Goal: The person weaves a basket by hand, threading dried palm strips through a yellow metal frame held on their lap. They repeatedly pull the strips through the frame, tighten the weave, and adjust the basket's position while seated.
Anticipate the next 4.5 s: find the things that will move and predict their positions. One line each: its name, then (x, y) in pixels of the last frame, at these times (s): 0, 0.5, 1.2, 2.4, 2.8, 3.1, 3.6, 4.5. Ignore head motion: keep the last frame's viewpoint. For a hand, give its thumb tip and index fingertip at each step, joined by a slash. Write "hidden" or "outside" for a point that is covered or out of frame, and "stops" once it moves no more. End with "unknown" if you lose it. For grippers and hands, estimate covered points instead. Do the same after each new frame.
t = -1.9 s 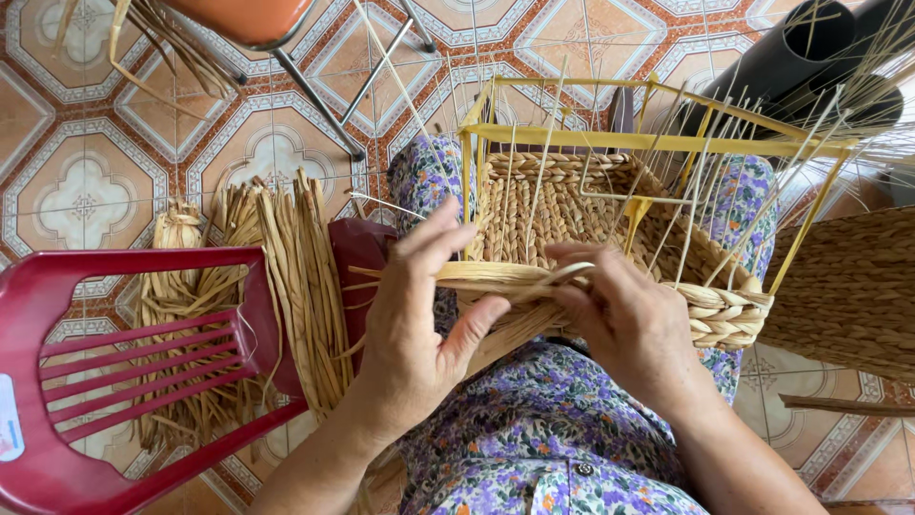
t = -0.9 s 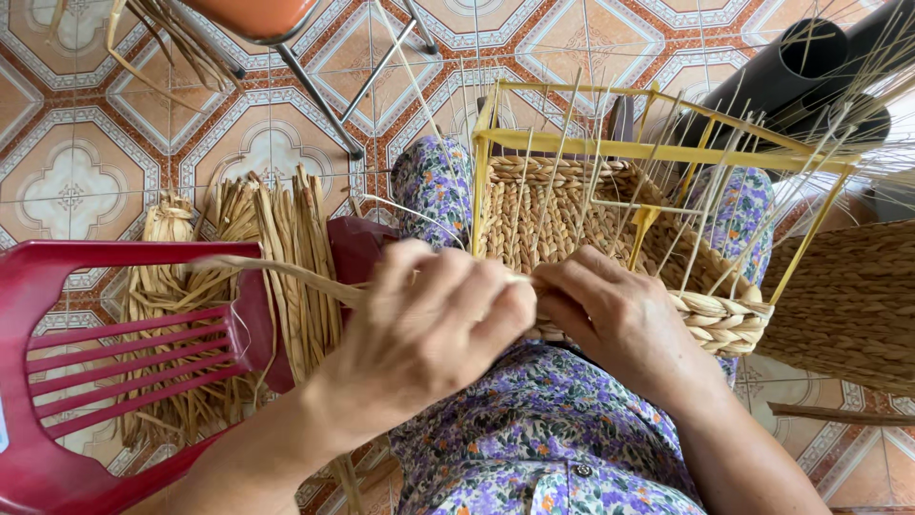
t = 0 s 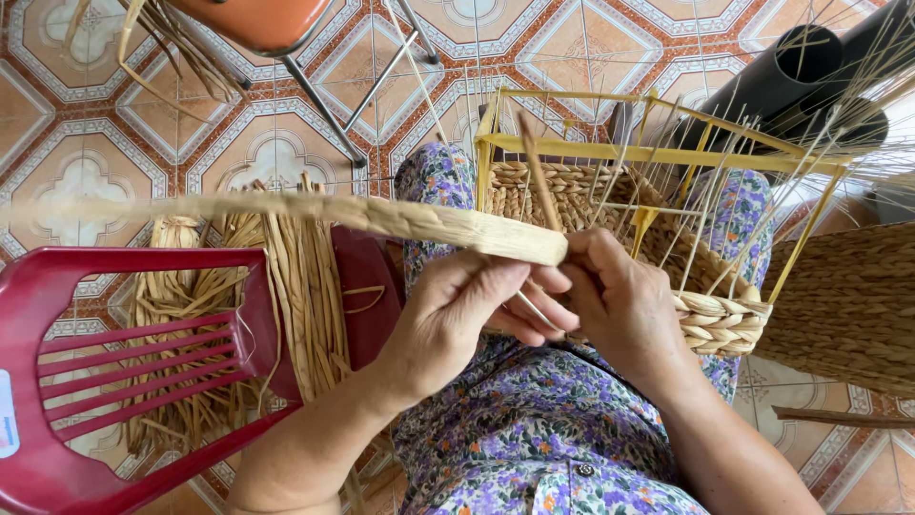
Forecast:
woven basket with yellow metal frame: (620, 232) (617, 232) (642, 225) (611, 232) (608, 233) (610, 235) (605, 228) (600, 228)
dried palm weaving strips: (429, 225) (463, 271) (497, 277) (445, 223) (429, 231) (404, 302) (451, 298) (465, 184)
left hand: (511, 269)/(552, 277) (504, 290)/(467, 245) (493, 340)/(504, 264) (495, 256)/(491, 244) (438, 249)/(461, 290) (440, 323)/(472, 268) (436, 306)/(435, 303) (452, 323)/(437, 305)
right hand: (566, 269)/(573, 259) (545, 295)/(533, 264) (550, 277)/(565, 246) (527, 265)/(526, 252) (527, 257)/(522, 247) (498, 271)/(496, 262) (502, 262)/(506, 255) (482, 267)/(498, 251)

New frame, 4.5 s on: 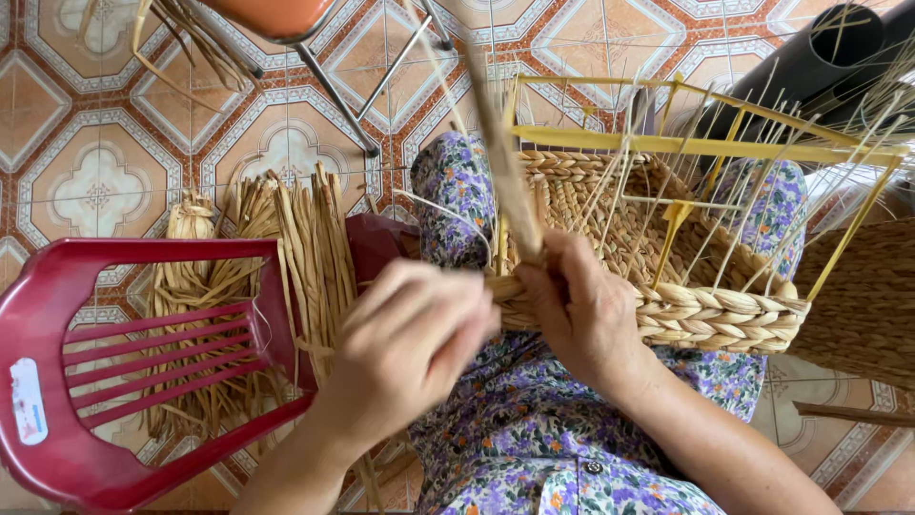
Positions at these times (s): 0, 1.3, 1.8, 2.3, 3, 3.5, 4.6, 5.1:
woven basket with yellow metal frame: (650, 229) (656, 225) (649, 218) (643, 220) (640, 219) (662, 216) (586, 194) (575, 198)
dried palm weaving strips: (508, 179) (448, 253) (431, 249) (459, 272) (458, 268) (360, 254) (620, 317) (620, 309)
left hand: (498, 323)/(482, 303) (383, 217)/(391, 229) (441, 305)/(440, 307) (513, 299)/(483, 226) (476, 291)/(485, 251) (499, 243)/(497, 235) (459, 209)/(431, 169) (697, 227)/(708, 227)
right hand: (522, 265)/(539, 249) (836, 284)/(818, 273) (601, 269)/(592, 239) (546, 234)/(554, 224) (527, 261)/(529, 238) (501, 251)/(516, 237) (738, 257)/(742, 227) (745, 245)/(748, 227)

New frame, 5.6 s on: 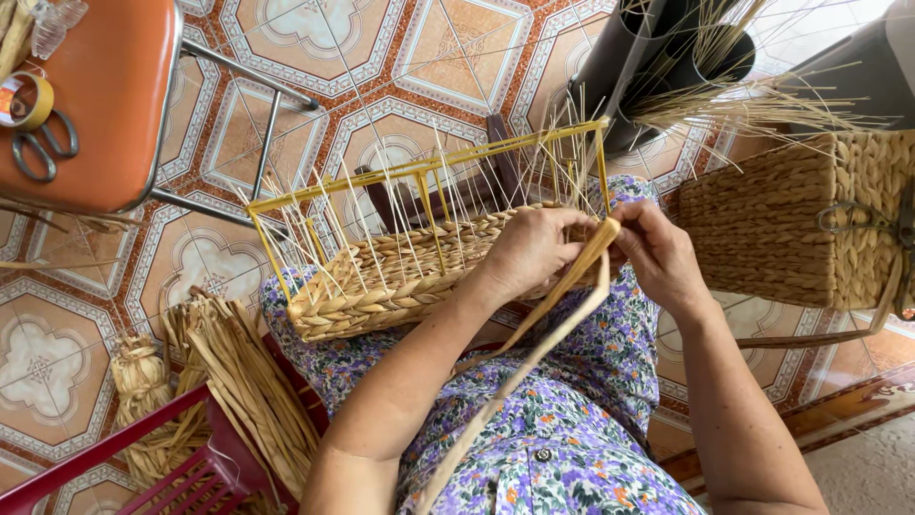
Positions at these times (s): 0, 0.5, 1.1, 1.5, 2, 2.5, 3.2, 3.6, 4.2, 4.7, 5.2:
dried palm weaving strips: (536, 343) (470, 310) (505, 367) (405, 318) (380, 320) (380, 320) (409, 338) (410, 310) (507, 254) (450, 197) (399, 226)
left hand: (593, 248)/(590, 230) (592, 276)/(572, 204) (589, 302)/(559, 259) (504, 208)/(538, 241) (539, 208)/(551, 205) (577, 239)/(572, 233) (529, 251)/(514, 197) (531, 287)/(519, 261) (492, 259)/(487, 256) (548, 198)/(546, 207) (497, 263)/(485, 248)
right hand: (616, 229)/(614, 224) (597, 235)/(593, 230) (612, 219)/(612, 207) (575, 246)/(575, 230) (586, 241)/(588, 226) (586, 240)/(581, 227) (568, 241)/(560, 232) (566, 230)/(575, 224) (551, 260)/(544, 242) (564, 236)/(554, 219) (548, 253)/(537, 241)

